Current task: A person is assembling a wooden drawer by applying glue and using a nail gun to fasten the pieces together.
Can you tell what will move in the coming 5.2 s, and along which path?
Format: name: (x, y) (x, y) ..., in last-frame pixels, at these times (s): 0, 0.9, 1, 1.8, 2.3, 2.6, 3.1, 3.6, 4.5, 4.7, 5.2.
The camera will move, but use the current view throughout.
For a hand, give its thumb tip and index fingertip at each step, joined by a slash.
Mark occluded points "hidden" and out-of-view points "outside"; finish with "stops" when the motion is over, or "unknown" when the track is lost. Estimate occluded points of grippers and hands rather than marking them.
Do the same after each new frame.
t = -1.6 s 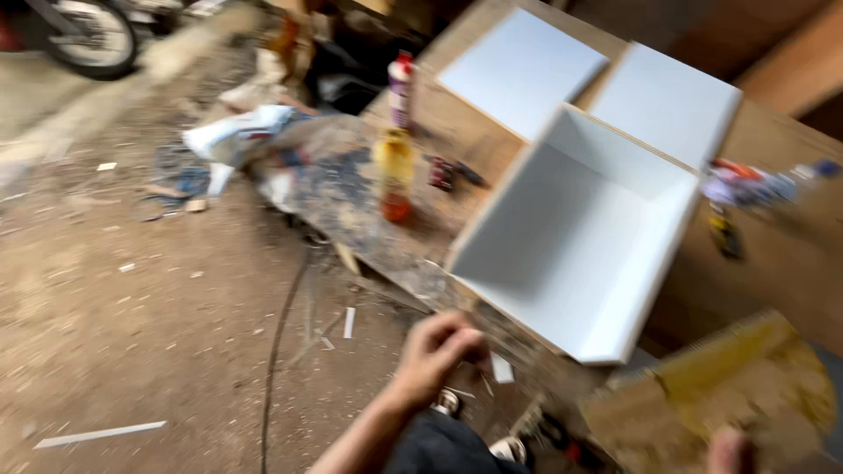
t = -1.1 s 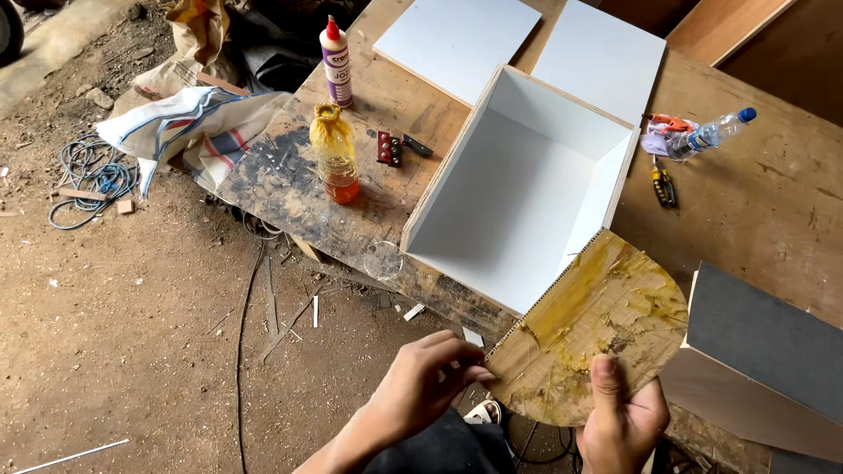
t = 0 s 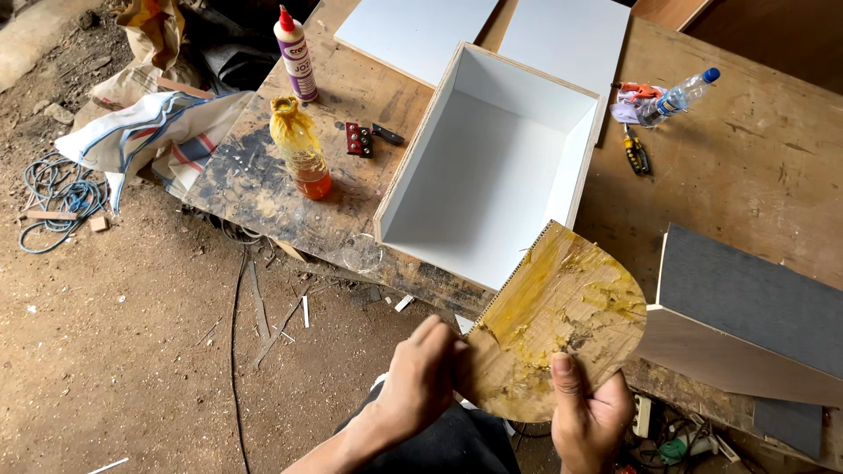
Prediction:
glue-stained notched wooden spreader: (553, 324) (577, 331) (575, 330) (554, 364) (527, 345) (519, 351) (690, 382) (617, 364) (571, 368) (569, 365) (624, 368)
left hand: (458, 339)/(444, 360) (496, 351)/(494, 343) (494, 351)/(493, 344) (479, 387)/(464, 394) (479, 357)/(478, 358) (473, 372)/(454, 371) (445, 354)/(440, 368) (407, 365)/(394, 370) (496, 363)/(490, 369) (488, 351)/(476, 369) (498, 391)/(498, 381)
right hand: (563, 362)/(566, 362) (590, 365)/(594, 355) (588, 365)/(595, 352) (566, 394)/(572, 411) (549, 374)/(548, 388) (553, 377)/(565, 413) (710, 418)/(707, 422) (638, 393)/(635, 392) (576, 399)/(587, 432) (577, 396)/(580, 394) (639, 407)/(635, 415)

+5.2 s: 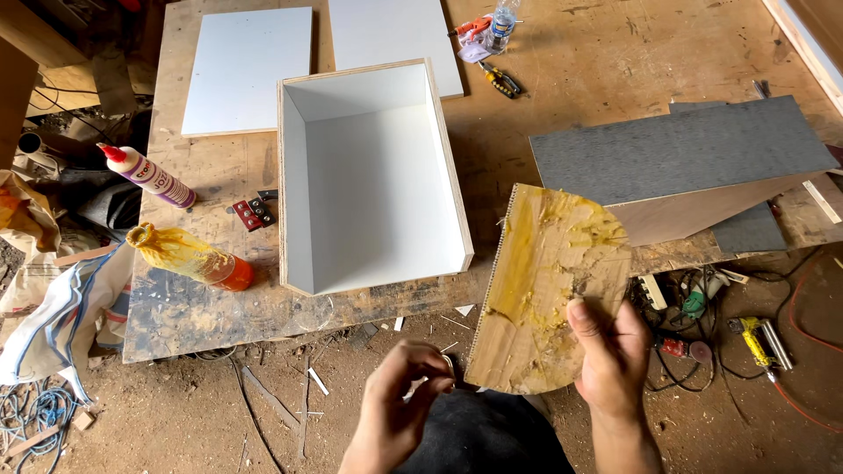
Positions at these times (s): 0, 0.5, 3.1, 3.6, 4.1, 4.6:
glue-stained notched wooden spreader: (549, 288) (520, 305) (515, 295) (521, 291) (545, 246) (514, 260)
left hand: (446, 378)/(442, 369) (461, 380)/(450, 393) unknown
right hand: (576, 315)/(579, 323) (548, 324)/(553, 337) (547, 300)/(542, 304) (548, 301)/(556, 293) (508, 246)/(519, 230) (536, 277)/(573, 244)

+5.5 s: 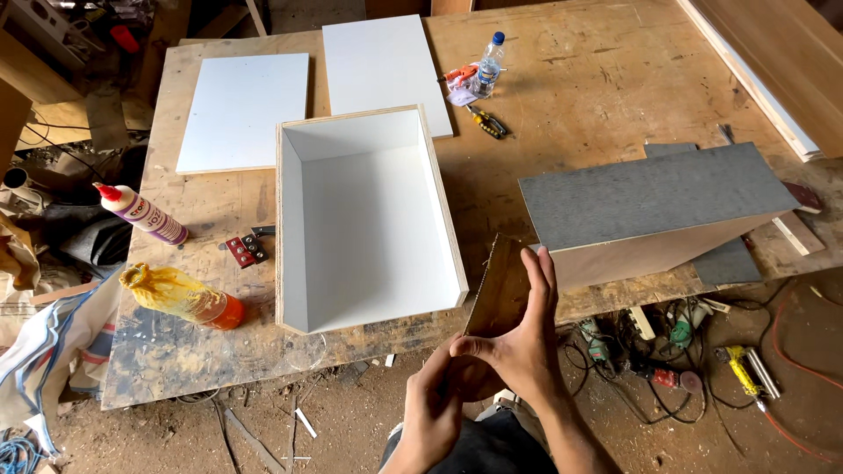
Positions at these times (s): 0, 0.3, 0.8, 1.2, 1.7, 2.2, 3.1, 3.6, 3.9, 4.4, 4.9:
glue-stained notched wooden spreader: (495, 319) (486, 327) (476, 345) (475, 353) (482, 362) (491, 376) (472, 373) (473, 369) (474, 369) (468, 370) (466, 361)
left hand: (460, 381)/(473, 335) (459, 392)/(462, 342) (465, 389)/(476, 358) (457, 409)/(472, 359) (467, 411)/(474, 380) (466, 426)/(478, 387) (445, 421)/(449, 398) (453, 422)/(471, 384) (451, 421)/(467, 374) (443, 422)/(459, 392) (454, 405)/(458, 385)
right hand: (459, 350)/(532, 252) (469, 333)/(530, 263) (448, 363)/(497, 269) (457, 377)/(500, 273) (481, 382)/(503, 279) (485, 338)/(518, 268) (468, 390)/(492, 276) (457, 377)/(482, 279) (469, 375)/(493, 272) (443, 373)/(478, 277) (455, 391)/(486, 272)

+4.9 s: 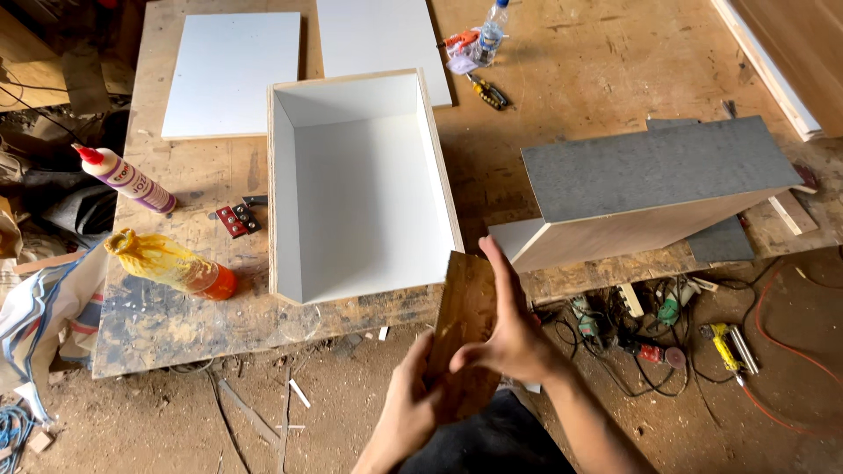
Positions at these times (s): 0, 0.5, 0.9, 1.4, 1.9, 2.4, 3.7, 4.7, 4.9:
glue-stained notched wooden spreader: (464, 336) (470, 345) (471, 337) (459, 343) (461, 347) (456, 353) (468, 354) (460, 354) (459, 355)
left hand: (450, 379)/(455, 359) (451, 387)/(458, 341) (451, 387)/(461, 365) (444, 381)/(447, 339) (440, 396)/(451, 345) (427, 406)/(448, 350) (442, 398)/(434, 336) (430, 404)/(443, 340) (428, 406)/(456, 346)
right hand: (453, 364)/(485, 246) (445, 322)/(471, 257) (438, 360)/(467, 251) (447, 326)/(467, 258) (437, 348)/(466, 266) (450, 361)/(465, 262) (469, 324)/(479, 265) (449, 353)/(470, 270) (450, 337)/(474, 275)

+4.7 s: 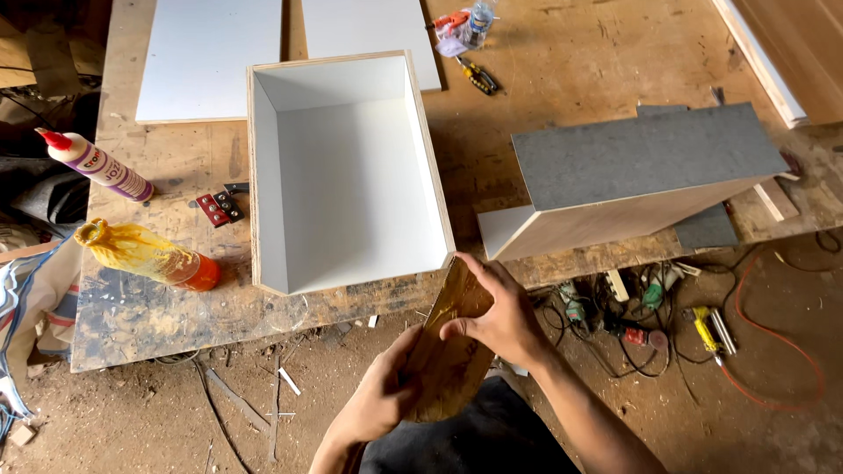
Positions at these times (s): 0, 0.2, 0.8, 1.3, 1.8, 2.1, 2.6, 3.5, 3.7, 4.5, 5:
glue-stained notched wooden spreader: (449, 340) (448, 341) (459, 338) (461, 346) (465, 340) (466, 345) (479, 351) (480, 354) (475, 340) stops
left hand: (420, 390)/(433, 326) (418, 392)/(445, 333) (432, 385)/(446, 329) (441, 385)/(461, 335) (445, 371)/(457, 320) (445, 375)/(465, 338) (459, 380)/(466, 358) (457, 378)/(470, 338) (453, 368)/(465, 330) (454, 376)/(464, 336) (455, 376)/(458, 347)
right hand: (438, 339)/(460, 255) (440, 323)/(464, 260) (441, 323)/(464, 253) (465, 290)/(465, 246) (457, 324)/(472, 241) (443, 323)/(479, 260) (464, 288)/(485, 291) (491, 268)/(474, 265) (461, 311)/(472, 246) (461, 293)/(474, 262) (458, 299)/(475, 261)

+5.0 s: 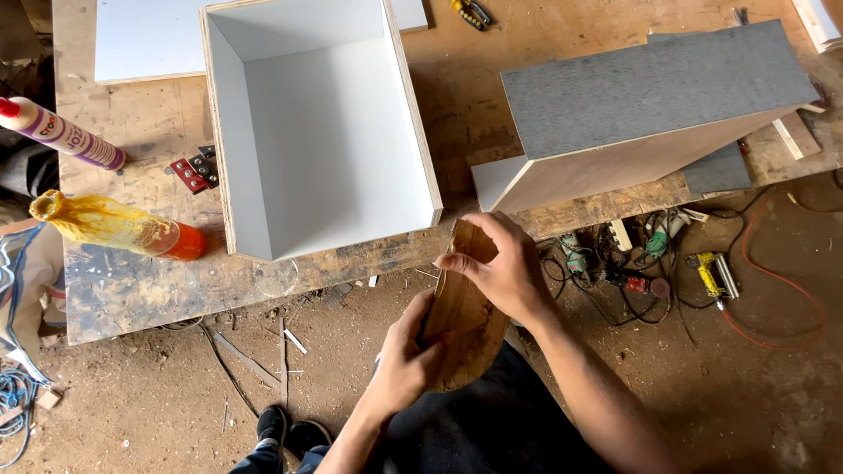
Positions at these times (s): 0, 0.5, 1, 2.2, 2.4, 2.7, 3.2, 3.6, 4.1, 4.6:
glue-stained notched wooden spreader: (466, 308) (468, 319) (454, 308) (451, 324) (449, 325) (458, 329) (445, 304) (437, 309) (429, 328) (443, 345)
left hand: (444, 340)/(447, 310) (452, 351)/(459, 310) (438, 346)/(450, 307) (455, 322)/(439, 331) (462, 329)/(442, 331) (465, 330)/(444, 335) (427, 291)/(405, 284) (393, 283)/(397, 291) (398, 285)/(389, 271) (386, 298)/(371, 266)
right hand: (442, 262)/(461, 219) (459, 227)/(479, 255) (477, 225)/(456, 234) (472, 223)/(443, 235) (428, 269)/(436, 260) (443, 242)/(445, 259) (471, 257)/(464, 256) (450, 279)/(461, 282) (441, 296)/(460, 305) (443, 319)/(481, 317)

